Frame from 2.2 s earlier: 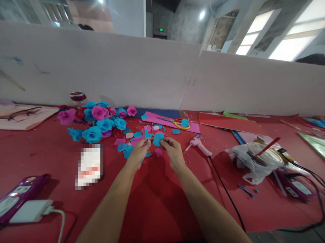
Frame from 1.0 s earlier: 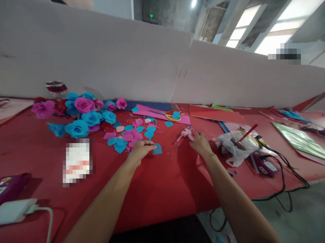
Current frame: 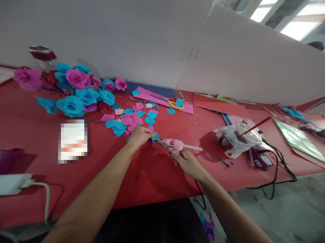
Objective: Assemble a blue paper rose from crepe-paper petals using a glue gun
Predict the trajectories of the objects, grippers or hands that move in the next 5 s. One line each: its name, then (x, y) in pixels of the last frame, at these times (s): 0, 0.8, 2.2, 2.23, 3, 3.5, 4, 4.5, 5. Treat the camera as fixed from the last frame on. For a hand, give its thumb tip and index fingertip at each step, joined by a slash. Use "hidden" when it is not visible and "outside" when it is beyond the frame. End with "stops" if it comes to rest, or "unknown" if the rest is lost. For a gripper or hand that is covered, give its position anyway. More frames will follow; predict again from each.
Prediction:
pink hot glue gun: (175, 145) (174, 143) (178, 141) (181, 139) (173, 144) (177, 141) (173, 146) (170, 151) (179, 147)
right hand: (172, 150)/(174, 161) (171, 147)/(176, 160) (176, 145)/(179, 157) (178, 144)/(181, 155) (170, 147)/(175, 160) (173, 144)/(178, 157) unknown

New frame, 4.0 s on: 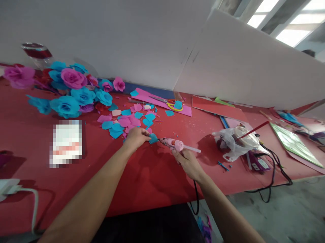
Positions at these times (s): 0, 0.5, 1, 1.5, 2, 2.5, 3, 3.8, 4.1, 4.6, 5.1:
pink hot glue gun: (171, 149) (168, 154) (177, 151) (171, 152) (173, 150) (177, 148) (185, 129) (192, 130) stops
blue crepe-paper petal: (153, 138) (153, 138) (154, 139) (153, 139) (153, 139) (153, 139) (152, 135) (161, 122) stops
partly assembled blue paper rose: hidden hidden hidden hidden hidden hidden hidden (139, 114) (150, 119) (150, 120) (153, 120)
left hand: (150, 139)/(149, 137) (150, 139)/(149, 137) (150, 139)/(149, 137) (150, 139)/(149, 137) (150, 139)/(149, 137) (150, 139)/(150, 137) (150, 135)/(149, 134) (145, 120)/(147, 123) (153, 122)/(153, 125) (156, 126)/(155, 126) (158, 127)/(156, 128)

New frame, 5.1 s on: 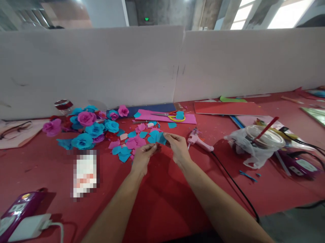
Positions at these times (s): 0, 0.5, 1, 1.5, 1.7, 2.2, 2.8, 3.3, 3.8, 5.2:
left hand: (159, 145)/(159, 145) (160, 146)/(159, 145) (159, 146)/(159, 144) (158, 145)/(159, 146) (158, 145)/(157, 141) (154, 142)/(153, 141) (154, 144)/(153, 145) (155, 143)/(155, 145) (153, 142)/(152, 144) (155, 143)/(155, 142)
right hand: (164, 133)/(162, 134) (162, 134)/(160, 135) (160, 137)/(160, 138) (156, 142)/(159, 137) (157, 141)/(159, 136) (158, 141)/(160, 135) (157, 142)/(159, 134) (157, 141)/(159, 134) (158, 141)/(158, 141) (158, 140)/(158, 141)

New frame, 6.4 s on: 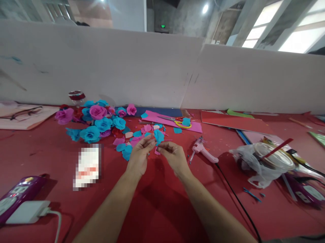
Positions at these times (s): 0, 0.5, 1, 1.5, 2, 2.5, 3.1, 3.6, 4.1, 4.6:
left hand: (156, 143)/(153, 136) (157, 144)/(153, 136) (158, 147)/(153, 138) (157, 146)/(155, 142) (157, 146)/(155, 140) (158, 145)/(157, 145) (163, 147)/(161, 149) (163, 147)/(162, 148) (162, 146)/(165, 145) (156, 148)/(160, 146)
right hand: (158, 149)/(157, 146) (158, 150)/(156, 150) (157, 152)/(154, 151) (160, 149)/(154, 150) (162, 148)/(157, 148) (161, 149)/(156, 150) (165, 144)/(163, 144) (164, 144)/(163, 144) (164, 144)/(163, 144) (158, 149)/(157, 145)

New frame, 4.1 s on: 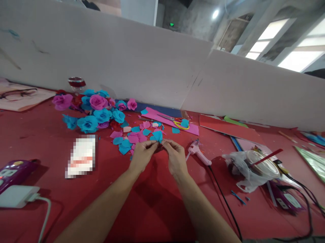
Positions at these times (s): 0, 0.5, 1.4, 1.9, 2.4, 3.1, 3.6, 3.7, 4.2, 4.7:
left hand: (161, 143)/(163, 143) (155, 144)/(158, 143) (161, 144)/(162, 140) (157, 142)/(157, 142) (156, 142)/(157, 141) (155, 145)/(157, 143) (155, 142)/(154, 143) (155, 143)/(152, 144) (154, 143)/(156, 141) (155, 146)/(151, 133)
right hand: (164, 142)/(162, 142) (157, 146)/(156, 142) (161, 142)/(157, 144) (157, 145)/(156, 146) (159, 144)/(159, 142) (159, 144)/(159, 144) (161, 145)/(159, 139) (158, 147)/(154, 142) (154, 148)/(151, 147) (151, 150)/(150, 153)

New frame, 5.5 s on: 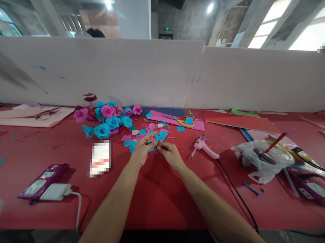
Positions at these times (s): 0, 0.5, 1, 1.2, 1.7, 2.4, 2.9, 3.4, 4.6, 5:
left hand: (158, 142)/(157, 133) (155, 140)/(154, 136) (160, 144)/(159, 141) (160, 143)/(161, 141) (155, 139)/(154, 140) (159, 141)/(159, 141) (159, 140)/(159, 139) (158, 140)/(157, 141) (157, 140)/(155, 138) (157, 139)/(155, 141)

